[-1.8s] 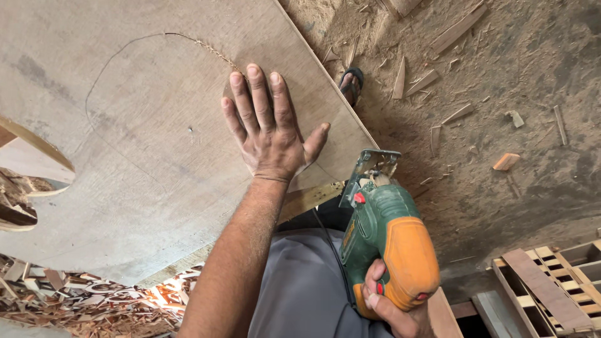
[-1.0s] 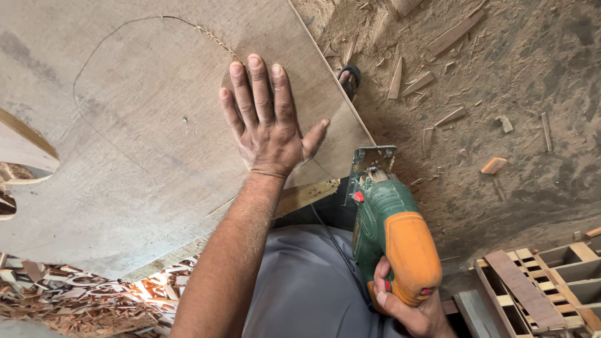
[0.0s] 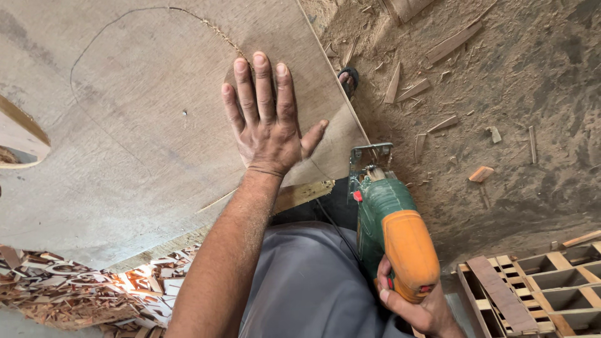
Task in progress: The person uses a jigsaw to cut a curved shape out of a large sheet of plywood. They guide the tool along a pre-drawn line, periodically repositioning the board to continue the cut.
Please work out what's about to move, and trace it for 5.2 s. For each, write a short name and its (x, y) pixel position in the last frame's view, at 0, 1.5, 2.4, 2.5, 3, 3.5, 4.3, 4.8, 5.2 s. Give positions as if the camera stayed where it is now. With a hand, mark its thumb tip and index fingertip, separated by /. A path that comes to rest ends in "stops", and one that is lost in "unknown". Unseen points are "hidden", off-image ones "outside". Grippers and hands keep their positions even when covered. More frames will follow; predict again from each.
green and orange jigsaw: (391, 225) (394, 222) (392, 218) (391, 217) (388, 214) (383, 210) (378, 208) (376, 199) (375, 196)
left hand: (325, 117)/(281, 69) (321, 126)/(277, 78) (318, 127)/(274, 82) (319, 128)/(274, 82) (315, 128)/(275, 81) (315, 124)/(278, 76) (310, 125)/(275, 77) (307, 123)/(268, 75) (309, 123)/(268, 74)
right hand: (386, 296)/(384, 271) (406, 300)/(406, 288) (403, 297)/(405, 286) (402, 296)/(404, 285) (398, 292)/(401, 282) (392, 291)/(395, 282) (388, 289)/(394, 282) (390, 279)/(394, 269) (387, 272)/(390, 251)

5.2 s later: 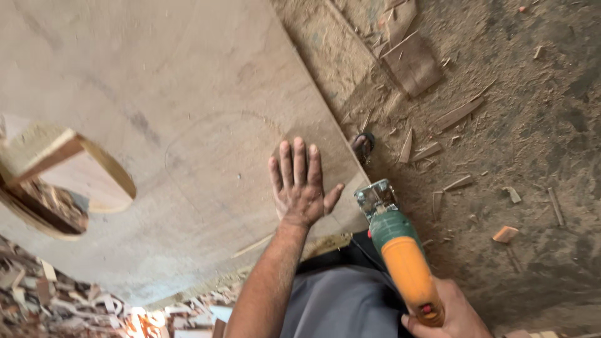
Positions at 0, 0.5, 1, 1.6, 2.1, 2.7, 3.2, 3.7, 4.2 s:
green and orange jigsaw: (398, 247) (387, 248) (393, 234) (398, 229) (399, 227) (395, 225) (392, 226) (387, 231) (390, 226)
large plywood sheet: (164, 127) (154, 106) (153, 116) (150, 135) (182, 123) (188, 111) (187, 117) (183, 122) (184, 107)
left hand: (342, 182)/(314, 147) (342, 185)/(308, 151) (335, 177)/(301, 145) (289, 84)/(283, 32) (280, 99)/(286, 62) (287, 26)/outside (276, 58)/(260, 37) (266, 43)/(257, 39) (270, 38)/(263, 29)
right hand: (409, 318)/(412, 299) (392, 299)/(389, 265) (391, 301)/(389, 265) (398, 286)/(399, 262) (392, 287)/(392, 258) (386, 284)/(388, 257) stops

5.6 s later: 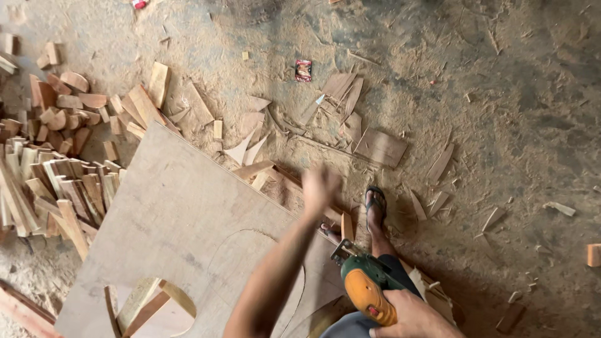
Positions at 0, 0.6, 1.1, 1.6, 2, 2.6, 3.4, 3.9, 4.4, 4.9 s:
green and orange jigsaw: (364, 279) (367, 275) (377, 278) (376, 296) (376, 298) (382, 312) (389, 312) (387, 312) (386, 310) (385, 306)
large plywood sheet: (193, 249) (184, 250) (178, 250) (239, 264) stops
left hand: (337, 168)/(331, 170) (311, 199)/(295, 199) (309, 199)/(294, 194) (252, 234)/(217, 237) (261, 226)/(224, 227) (274, 229)/(242, 226) stops
right hand: (375, 332)/(376, 307) (376, 327)/(378, 300) (397, 331)/(399, 311) outside/(396, 335) outside outside outside outside outside outside

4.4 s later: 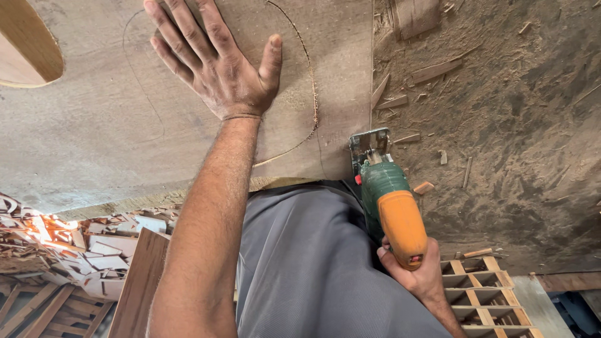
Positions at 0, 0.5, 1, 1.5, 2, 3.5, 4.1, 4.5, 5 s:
green and orange jigsaw: (388, 200) (388, 196) (388, 195) (388, 193) (389, 191) (386, 187) (385, 185) (388, 181) (386, 174)
right hand: (382, 253)/(386, 244) (382, 249)/(386, 241) (382, 248)/(386, 239) (381, 247)/(386, 238) (382, 247)/(385, 237) (380, 243)/(388, 231) (379, 241)/(390, 229) (381, 239)/(385, 232) (381, 235)/(390, 227)

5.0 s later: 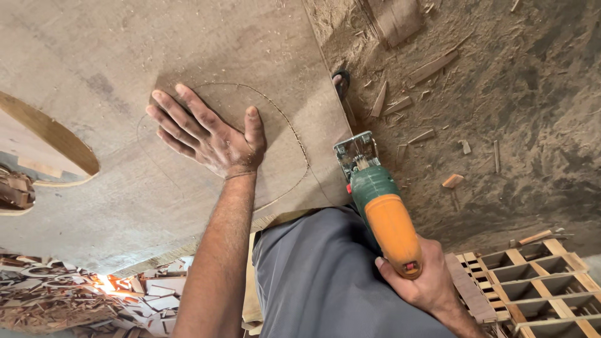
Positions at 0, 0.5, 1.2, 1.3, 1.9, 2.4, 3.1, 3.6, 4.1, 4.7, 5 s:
green and orange jigsaw: (377, 204) (377, 206) (375, 205) (374, 204) (375, 201) (374, 199) (374, 197) (375, 191) (375, 187) (375, 183) (376, 181)
right hand: (379, 263)/(387, 254) (378, 265)/(383, 258) (375, 265)/(379, 259) (374, 265)/(379, 259) (375, 262)/(379, 254) (373, 259)/(376, 251) (371, 257)/(375, 251) (374, 252)/(379, 245) (374, 251)/(379, 245) (374, 247)/(379, 239) (376, 244)/(382, 234)

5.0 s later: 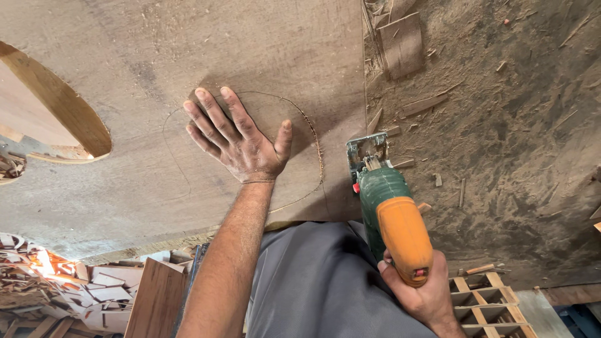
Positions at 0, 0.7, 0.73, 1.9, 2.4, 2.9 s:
green and orange jigsaw: (390, 207) (390, 202) (390, 202) (391, 198) (392, 193) (392, 191)
right hand: (384, 267)/(389, 257) (385, 263)/(390, 253) (385, 263)/(391, 253) (387, 257)/(393, 247) (386, 253)/(391, 243) (387, 252)/(390, 243)

